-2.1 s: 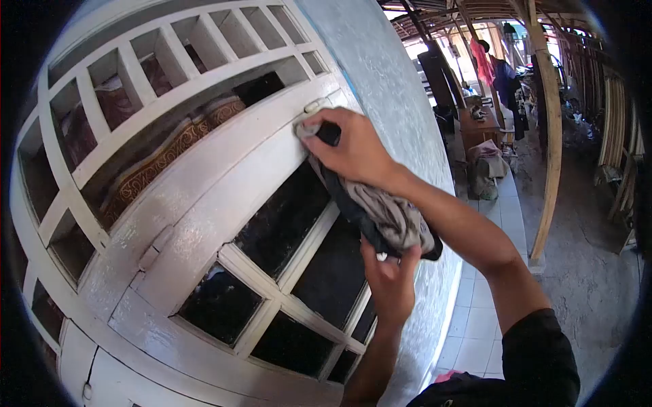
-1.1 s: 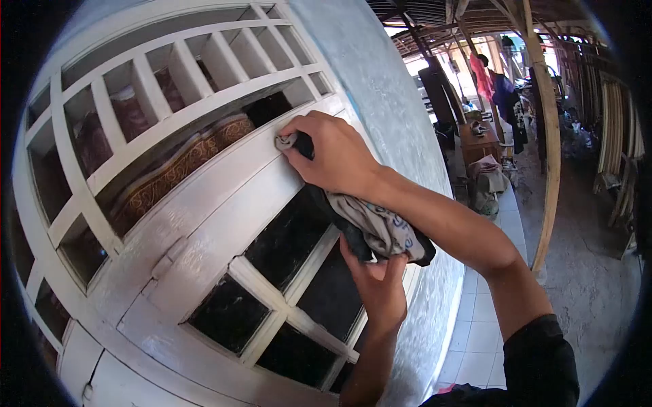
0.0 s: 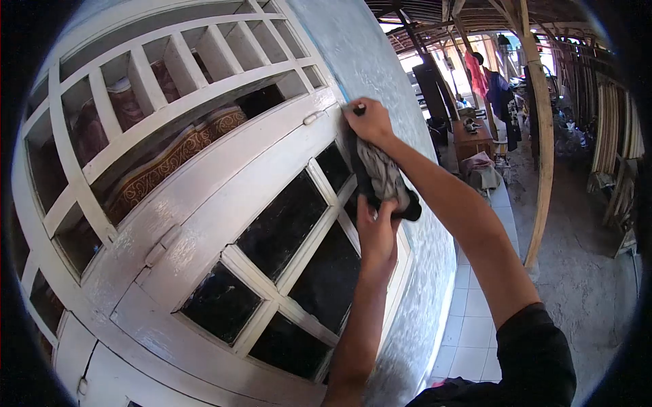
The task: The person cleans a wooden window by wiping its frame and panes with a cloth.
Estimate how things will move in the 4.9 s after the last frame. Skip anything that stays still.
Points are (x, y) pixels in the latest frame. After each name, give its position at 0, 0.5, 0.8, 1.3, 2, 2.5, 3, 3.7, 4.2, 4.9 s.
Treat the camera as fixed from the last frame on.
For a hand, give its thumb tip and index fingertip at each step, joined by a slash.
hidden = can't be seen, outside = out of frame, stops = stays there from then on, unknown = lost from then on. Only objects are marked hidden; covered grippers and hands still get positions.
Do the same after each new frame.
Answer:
grey and black cloth: (379, 171) (397, 198) (366, 163) (379, 186) (383, 200) (377, 197) (375, 199) (386, 201) (402, 217) (413, 244)
left hand: (392, 200)/(376, 182) (410, 223)/(395, 208) (388, 190)/(368, 173) (398, 215)/(378, 196) (407, 235)/(383, 211) (394, 231)/(373, 209) (395, 236)/(368, 213) (402, 233)/(374, 212) (416, 246)/(404, 227) (424, 272)/(414, 252)
right hand: (348, 111)/(350, 105) (363, 139)/(365, 133) (328, 96)/(331, 89) (335, 119)/(340, 107) (328, 135)/(328, 122) (331, 124)/(336, 113) (333, 126)/(337, 117) (333, 129)/(334, 116) (371, 157)/(373, 148) (383, 189)/(387, 180)

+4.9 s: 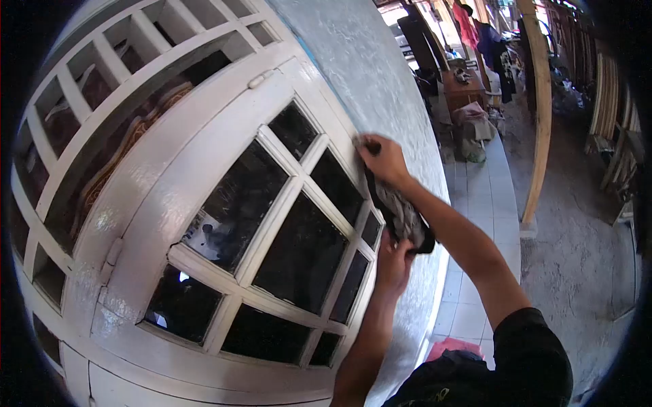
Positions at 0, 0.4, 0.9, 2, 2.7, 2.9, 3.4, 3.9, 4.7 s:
grey and black cloth: (397, 209) (397, 222) (410, 252) (375, 254) (381, 274) (386, 278) (356, 274) (354, 276) (361, 279)
left hand: (410, 242)/(399, 218) (412, 256)/(399, 234) (422, 281)/(410, 262) (402, 286)/(383, 262) (400, 305)/(386, 278) (404, 308)/(391, 282) (388, 315)/(364, 286) (384, 322)/(360, 290) (385, 309)/(368, 283)
right hand: (360, 147)/(364, 137) (363, 160)/(366, 153) (388, 202)/(390, 196) (322, 196)/(314, 183) (337, 219)/(331, 206) (345, 225)/(339, 212) (311, 207)/(314, 195) (304, 208)/(304, 195) (316, 215)/(317, 203)

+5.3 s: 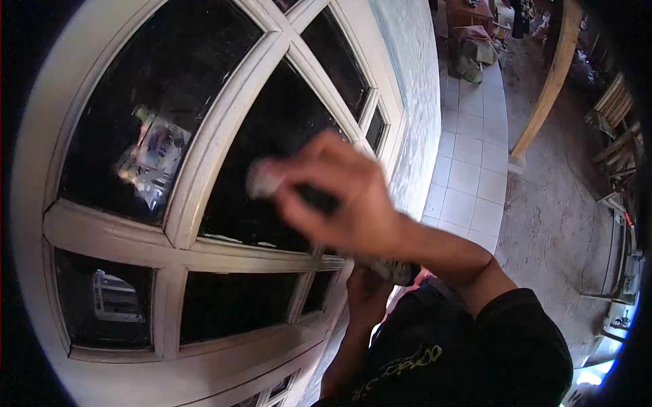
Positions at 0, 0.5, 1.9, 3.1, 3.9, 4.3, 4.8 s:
grey and black cloth: (385, 267) (386, 242) (390, 260) (397, 227) (387, 219) (385, 212) (361, 267)
left hand: (394, 275)/(380, 250) (387, 292)/(375, 270) (404, 268)/(394, 246) (411, 257)/(409, 233) (402, 246)/(399, 223) (404, 245)/(398, 217) (393, 286)/(383, 254)
right hand: (289, 193)/(275, 170) (288, 240)/(278, 224) (333, 194)/(331, 175) (352, 149)/(345, 131) (329, 121)/(319, 106) (320, 101)/(319, 87) (253, 202)/(249, 165)

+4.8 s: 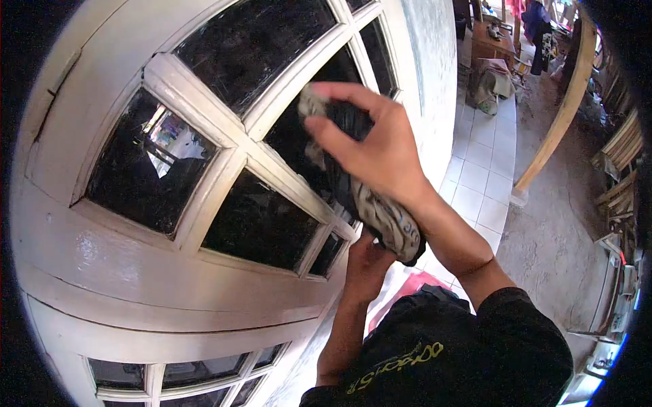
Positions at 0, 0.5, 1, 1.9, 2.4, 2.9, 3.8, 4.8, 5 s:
grey and black cloth: (381, 212) (411, 258) (376, 288) (357, 285) (383, 284) (369, 288) (378, 285) (322, 273) (351, 289)
left hand: (400, 252)/(394, 221) (415, 270)/(413, 255) (394, 294)/(391, 278) (384, 292)/(378, 266) (393, 279)/(386, 261) (395, 286)/(388, 269) (389, 273)/(384, 255) (373, 284)/(368, 263) (386, 293)/(387, 277)
right hand: (316, 123)/(318, 98) (349, 207)/(333, 199) (296, 233)/(282, 217) (265, 214)/(244, 197) (308, 235)/(290, 229) (299, 227)/(287, 211) (291, 234)/(269, 234) (246, 245)/(226, 245) (292, 262)/(279, 262)

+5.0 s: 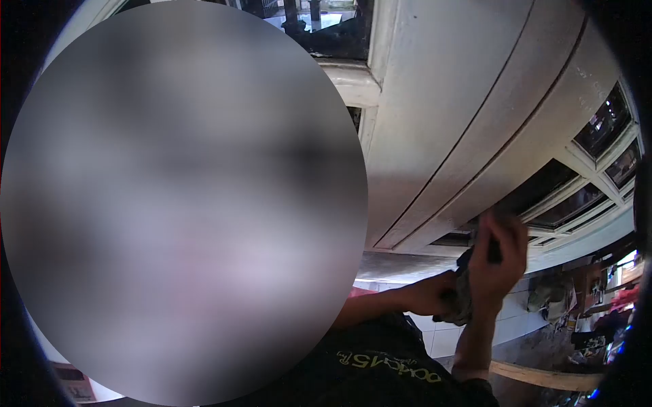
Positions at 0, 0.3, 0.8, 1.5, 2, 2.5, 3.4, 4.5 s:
grey and black cloth: (465, 281) (480, 269) (493, 295) (536, 277) (498, 309) (493, 298) (481, 299) (482, 293)
left hand: (454, 308)/(460, 299) (465, 297)/(474, 281) (454, 311)/(460, 296) (476, 292)/(476, 276) (465, 295)/(470, 277) (453, 312)/(452, 303) (435, 321)/(446, 310) (438, 312)/(448, 294)
right hand: (488, 222)/(492, 212) (516, 208)/(522, 198) (480, 240)/(486, 228) (542, 195)/(561, 184) (545, 202)/(561, 181) (480, 242)/(487, 228) (522, 273)/(524, 265) (520, 274)/(523, 268)

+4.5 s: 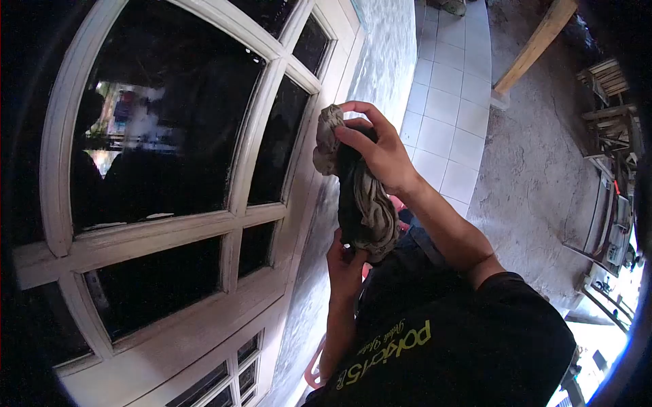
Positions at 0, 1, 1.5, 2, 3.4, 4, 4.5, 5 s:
grey and black cloth: (359, 193) (346, 184) (368, 201) (331, 185) (352, 188) (370, 195) (376, 191) (363, 186)
left hand: (368, 249)/(355, 223) (361, 229)/(351, 201) (357, 241)/(343, 223) (342, 215)/(338, 198) (352, 210)/(345, 191) (369, 239)/(360, 218) (370, 233)/(367, 217) (356, 230)/(352, 217)
right hand: (340, 132)/(338, 112) (307, 130)/(320, 96) (285, 193)/(275, 162) (302, 94)/(307, 77) (304, 101)/(301, 88) (291, 198)/(288, 188) (291, 192)/(287, 183) (289, 207)/(278, 198)

